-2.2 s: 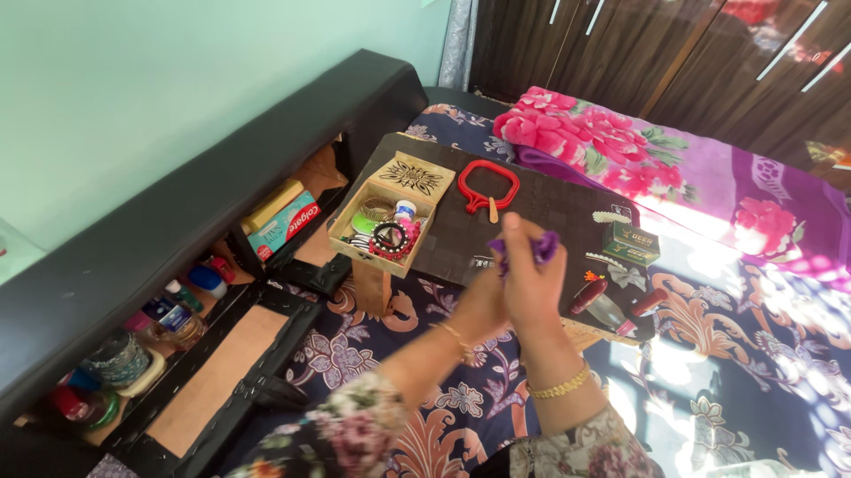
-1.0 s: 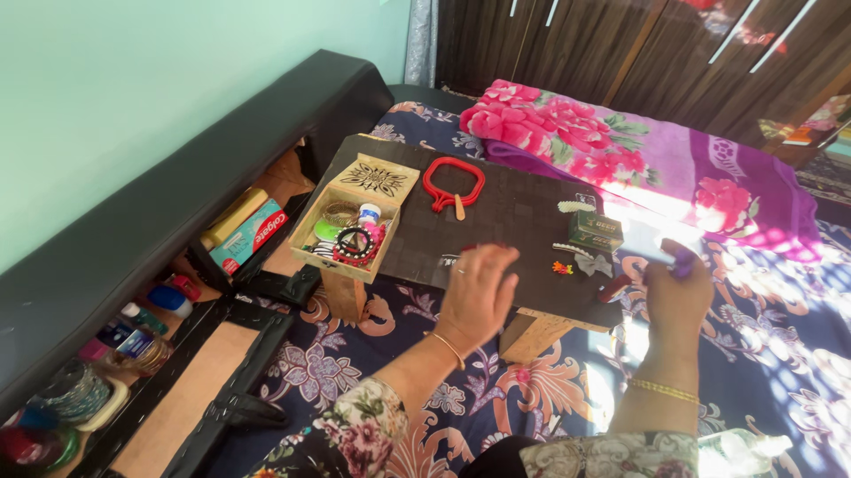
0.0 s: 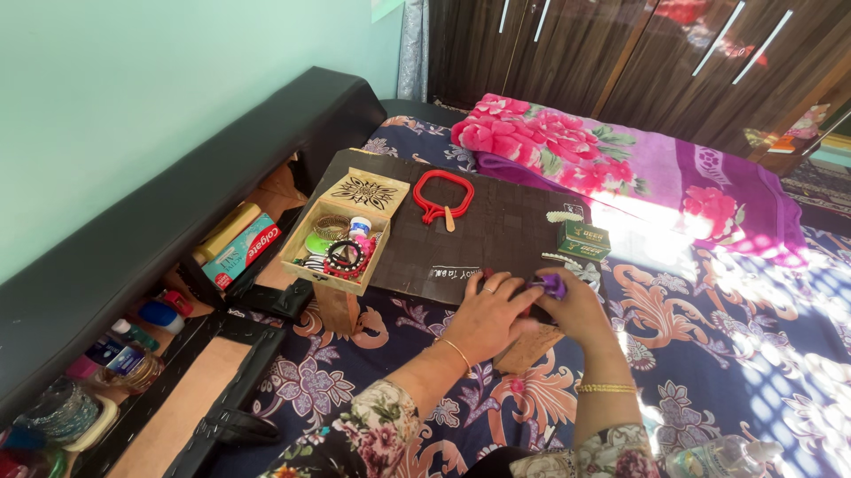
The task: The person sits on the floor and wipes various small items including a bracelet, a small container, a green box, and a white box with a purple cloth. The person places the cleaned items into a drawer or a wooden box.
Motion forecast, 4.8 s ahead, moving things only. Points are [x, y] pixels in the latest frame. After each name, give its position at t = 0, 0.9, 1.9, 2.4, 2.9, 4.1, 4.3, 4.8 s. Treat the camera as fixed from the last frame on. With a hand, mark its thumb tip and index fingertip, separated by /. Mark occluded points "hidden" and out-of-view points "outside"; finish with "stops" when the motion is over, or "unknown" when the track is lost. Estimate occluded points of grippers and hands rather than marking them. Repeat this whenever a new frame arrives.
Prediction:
purple cloth: [552, 285] [533, 274] [512, 270] [519, 276] [548, 264] [577, 239] [575, 233] [415, 258]
green box: [584, 242] [584, 242] [584, 242] [584, 242] [584, 242] [563, 234] [557, 233] [373, 274]
maroon lipstick: hidden hidden [469, 254] [504, 245] hidden [526, 260] stops
maroon lipstick: [537, 313] hidden [486, 248] [520, 245] hidden [538, 256] stops
small orange hair clip: [538, 267] [521, 250] [377, 251] [303, 251] [292, 257] stops
left hand: [529, 326]/[535, 291] [481, 275]/[478, 248] [345, 239]/[343, 226] [298, 241]/[307, 231] [422, 269]/[439, 261] [458, 298]/[469, 296] [457, 300]/[467, 298] [337, 256]/[375, 236]
right hand: [537, 296]/[542, 274] [535, 247]/[520, 242] [500, 252]/[496, 247] [507, 259]/[505, 254] [530, 252]/[532, 242] [570, 256]/[576, 220] [567, 252]/[572, 218] [404, 276]/[385, 229]

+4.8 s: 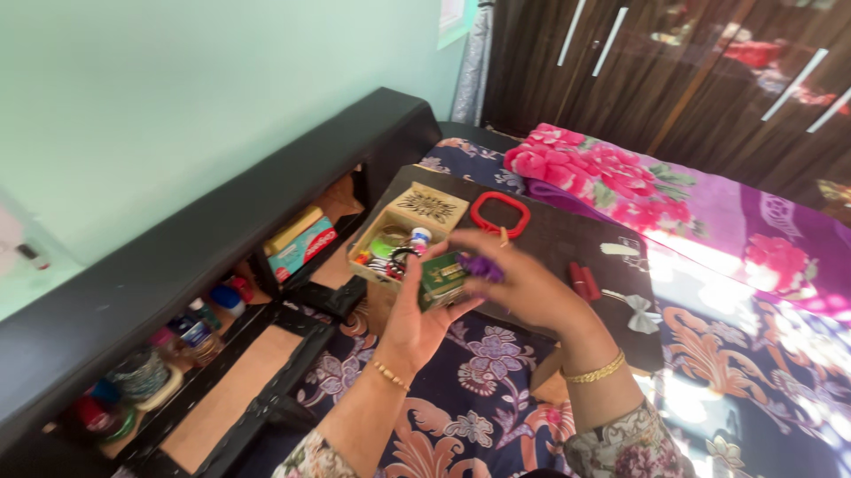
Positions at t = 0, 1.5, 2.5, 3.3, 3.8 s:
purple cloth: [481, 268] [308, 319] [291, 342] [300, 337] [374, 306]
green box: [443, 278] [340, 307] [321, 299] [320, 306] [346, 302]
left hand: [409, 259]/[443, 245] [290, 302]/[329, 279] [266, 314]/[305, 287] [266, 313]/[303, 293] [307, 302]/[332, 282]
right hand: [469, 283]/[457, 239] [331, 343]/[300, 331] [314, 367]/[282, 338] [322, 347]/[287, 322] [368, 290]/[359, 271]

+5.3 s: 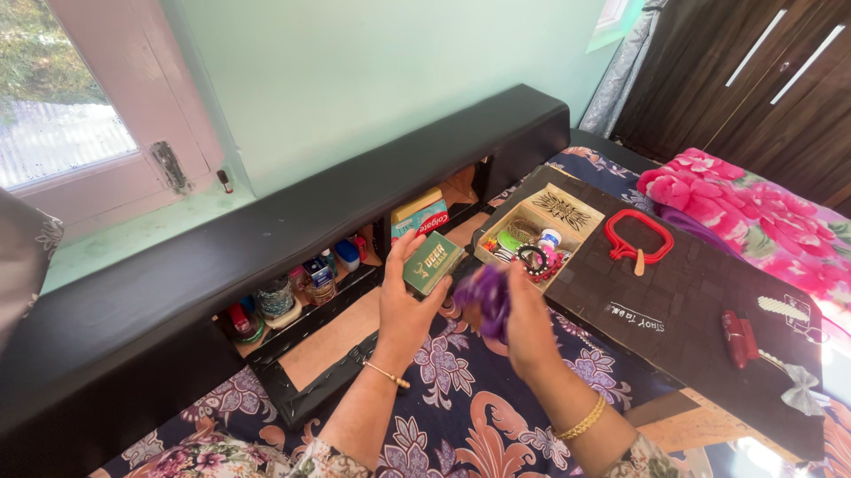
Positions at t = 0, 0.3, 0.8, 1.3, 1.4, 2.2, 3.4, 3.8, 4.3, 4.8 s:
purple cloth: [487, 299] [435, 273] [324, 250] [170, 303] [66, 319] outside outside [111, 157] [76, 230] [295, 188]
green box: [432, 263] [447, 269] [313, 288] [109, 344] [70, 354] outside outside [70, 212] [171, 198] [256, 186]
left hand: [451, 283]/[416, 231] [463, 300]/[401, 237] [341, 305]/[240, 256] [81, 357]/[89, 331] [24, 366]/[55, 336] outside outside [66, 235]/[53, 191] [121, 233]/[143, 196] [222, 200]/[251, 165]
right hand: [522, 260]/[480, 273] [438, 293]/[436, 279] [325, 264]/[320, 250] [166, 269]/[164, 261] [70, 331]/[67, 299] outside/[2, 276] outside [111, 134]/[106, 119] [99, 245]/[65, 237] [305, 164]/[272, 157]

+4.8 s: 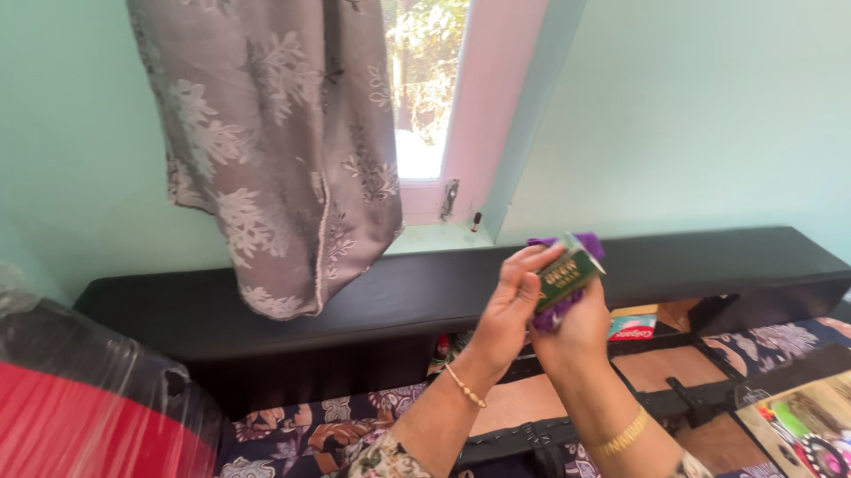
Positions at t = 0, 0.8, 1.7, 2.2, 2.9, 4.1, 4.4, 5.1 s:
purple cloth: [569, 276] [585, 290] [614, 298] [617, 299] [635, 321] [654, 334] [710, 364] [579, 392]
green box: [562, 272] [552, 293] [592, 302] [587, 321] [597, 340] [620, 339] [651, 363] [571, 357]
left hand: [534, 274]/[560, 251] [523, 278]/[556, 272] [612, 344]/[573, 256] [591, 369]/[578, 272] [602, 391]/[590, 291] [636, 369]/[619, 334] [647, 392]/[632, 343] [579, 384]/[558, 352]
right hand: [588, 260]/[562, 244] [607, 287]/[589, 265] [623, 285]/[595, 271] [652, 272]/[609, 279] [646, 287]/[639, 274] [703, 300]/[660, 311] [708, 299]/[699, 335] [607, 352]/[568, 360]

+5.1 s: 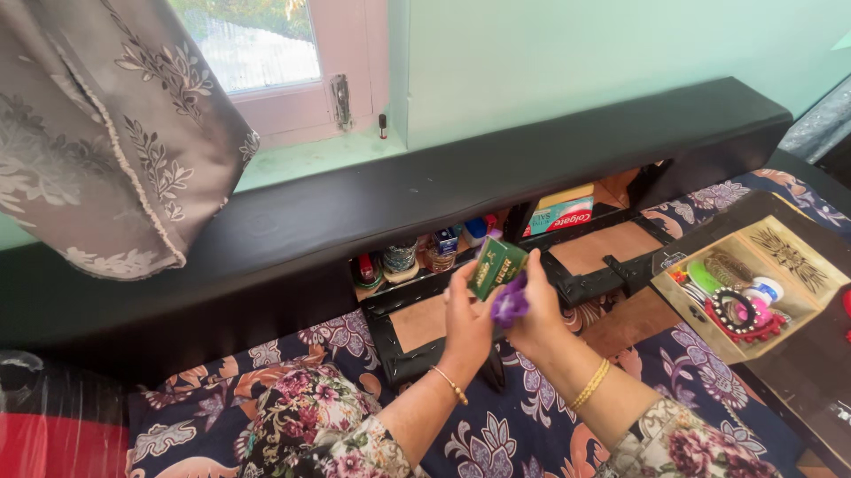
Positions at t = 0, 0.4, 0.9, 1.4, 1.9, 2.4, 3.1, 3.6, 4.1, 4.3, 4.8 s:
purple cloth: [509, 301] [485, 317] [514, 350] [503, 336] [499, 340] [511, 337] [546, 340] [542, 337] [541, 338] [529, 334] [473, 345]
green box: [496, 268] [471, 288] [463, 304] [462, 290] [464, 290] [483, 286] [529, 282] [527, 280] [524, 281] [520, 275] [427, 276]
small red container: [366, 267] [366, 267] [366, 267] [366, 267] [376, 261] [386, 256] hidden hidden hidden hidden hidden
left hand: [503, 294]/[480, 265] [475, 318]/[458, 283] [459, 327]/[460, 286] [405, 296]/[403, 255] [377, 275]/[368, 258] [397, 281]/[400, 260] [476, 244]/[482, 238] [479, 231]/[484, 219] [475, 239]/[486, 228] [497, 264]/[484, 247] [422, 287]/[417, 285]
right hand: [535, 255]/[496, 270] [492, 279]/[480, 286] [482, 308]/[484, 308] [479, 297]/[480, 306] [480, 297]/[481, 305] [498, 294]/[498, 300] [540, 297]/[537, 304] [539, 296]/[534, 303] [537, 297]/[532, 302] [529, 292]/[525, 301] [462, 301]/[457, 300]

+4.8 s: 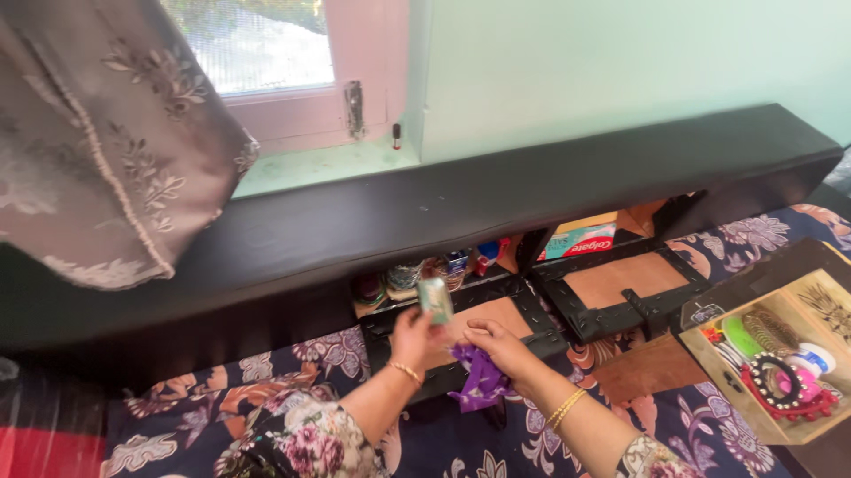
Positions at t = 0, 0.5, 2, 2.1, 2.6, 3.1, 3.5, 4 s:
purple cloth: [479, 378] [497, 393] [515, 391] [515, 371] [622, 350] outside outside outside
green box: [435, 300] [374, 285] stops
left hand: [429, 309]/[424, 305] [368, 285]/[369, 288] [383, 287]/[386, 292] [433, 307]/[437, 306] [607, 353]/[618, 336] outside outside outside
right hand: [470, 331]/[465, 327] [486, 348]/[476, 352] [517, 345]/[506, 352] [532, 328]/[518, 335] [623, 352]/[632, 322] outside outside outside

